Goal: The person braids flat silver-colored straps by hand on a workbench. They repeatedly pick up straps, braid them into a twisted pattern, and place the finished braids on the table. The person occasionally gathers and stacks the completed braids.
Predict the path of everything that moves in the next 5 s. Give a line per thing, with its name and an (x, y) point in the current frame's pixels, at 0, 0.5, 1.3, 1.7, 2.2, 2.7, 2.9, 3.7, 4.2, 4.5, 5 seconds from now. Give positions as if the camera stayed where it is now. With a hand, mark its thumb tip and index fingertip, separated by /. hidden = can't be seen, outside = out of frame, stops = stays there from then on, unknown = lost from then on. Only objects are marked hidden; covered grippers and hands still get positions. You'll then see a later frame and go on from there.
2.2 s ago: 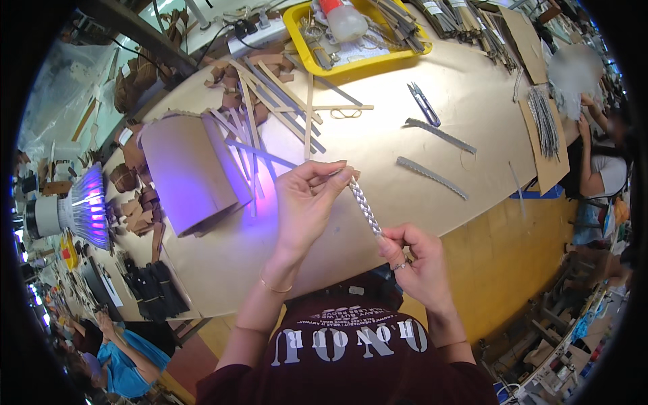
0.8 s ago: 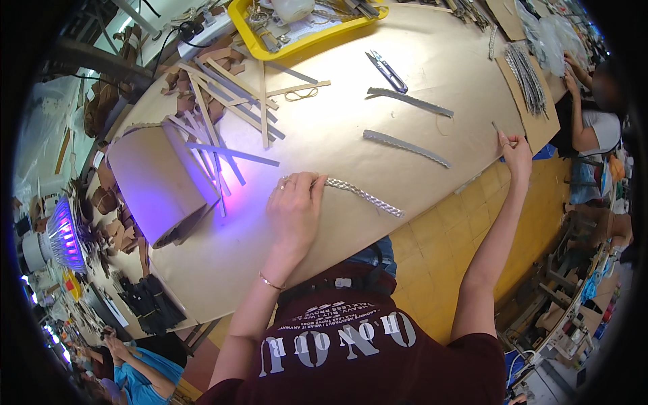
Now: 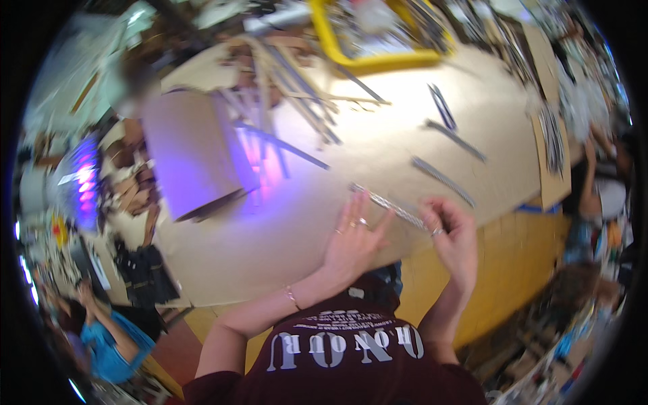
silver braided strap: (391, 207) (400, 191) (372, 197) (387, 209) (387, 208) (385, 207) (384, 206) (388, 210) (390, 210) (390, 209) (383, 205)
flat gray backing strip: (417, 220) (399, 214) (371, 206) (384, 208) (382, 201) (379, 199) (381, 198) (394, 202) (400, 202) (400, 202) (392, 197)
left hand: (385, 240)/(392, 210) (394, 224)/(399, 194) (382, 241)/(385, 207) (370, 239)/(364, 202) (366, 236)/(360, 202) (356, 227)/(352, 192) (356, 222)/(355, 188) (355, 221)/(351, 189) (363, 237)/(362, 199) (363, 236)/(361, 196) (359, 223)/(361, 196)
right hand: (432, 213)/(431, 213) (406, 192)/(406, 190) (380, 197)/(382, 202) (372, 197)/(377, 204) (370, 197)/(377, 204) (369, 197)/(376, 203) (368, 196)/(376, 202) (379, 201)/(385, 210) (379, 200)/(382, 209) (380, 201)/(385, 209) (384, 207)/(392, 215)

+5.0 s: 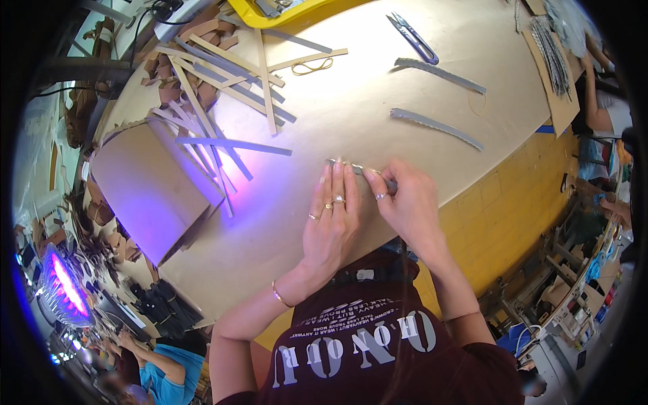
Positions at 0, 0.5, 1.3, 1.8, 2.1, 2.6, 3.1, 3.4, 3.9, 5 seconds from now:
silver braided strap: (371, 171) (372, 173) (373, 173) (378, 174) (376, 174) (383, 176) (380, 175) (379, 175) (378, 176) (379, 170)
flat gray backing strip: (371, 174) (372, 176) (372, 176) (378, 178) (376, 178) (383, 180) (379, 179) (378, 179) (376, 180) (377, 173)
left hand: (350, 196)/(344, 168) (347, 201)/(354, 170) (344, 203)/(361, 170) (341, 207)/(366, 171) (342, 207)/(375, 176) (355, 210)/(375, 175) (361, 209)/(392, 179) (359, 209)/(391, 179) (362, 209)/(395, 182) (361, 195)/(397, 173)
right hand: (372, 175)/(384, 181) (381, 177)/(391, 182) (381, 176)/(392, 186) (397, 181)/(405, 187) (398, 182)/(405, 191) (413, 184)/(419, 193) (409, 183)/(417, 187) (418, 190)/(424, 195) (424, 191)/(428, 199) (426, 184)/(440, 199)

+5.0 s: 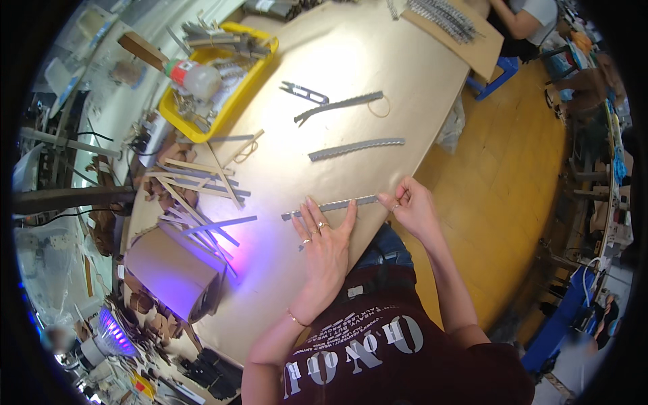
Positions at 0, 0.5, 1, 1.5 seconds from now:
silver braided strap: (335, 204) (343, 175) (281, 204) (305, 160)
flat gray backing strip: (335, 207) (343, 176) (281, 204) (305, 160)
gray-backed braided strap: (356, 147) (356, 147) (343, 143) (338, 133)
left hand: (330, 230)/(351, 199) (323, 187)/(323, 180) (285, 189)/(290, 190) (331, 136)/(315, 129)
right hand: (382, 196)/(401, 202) (381, 164)/(398, 177) (345, 147)/(353, 133) (347, 150)/(354, 145)

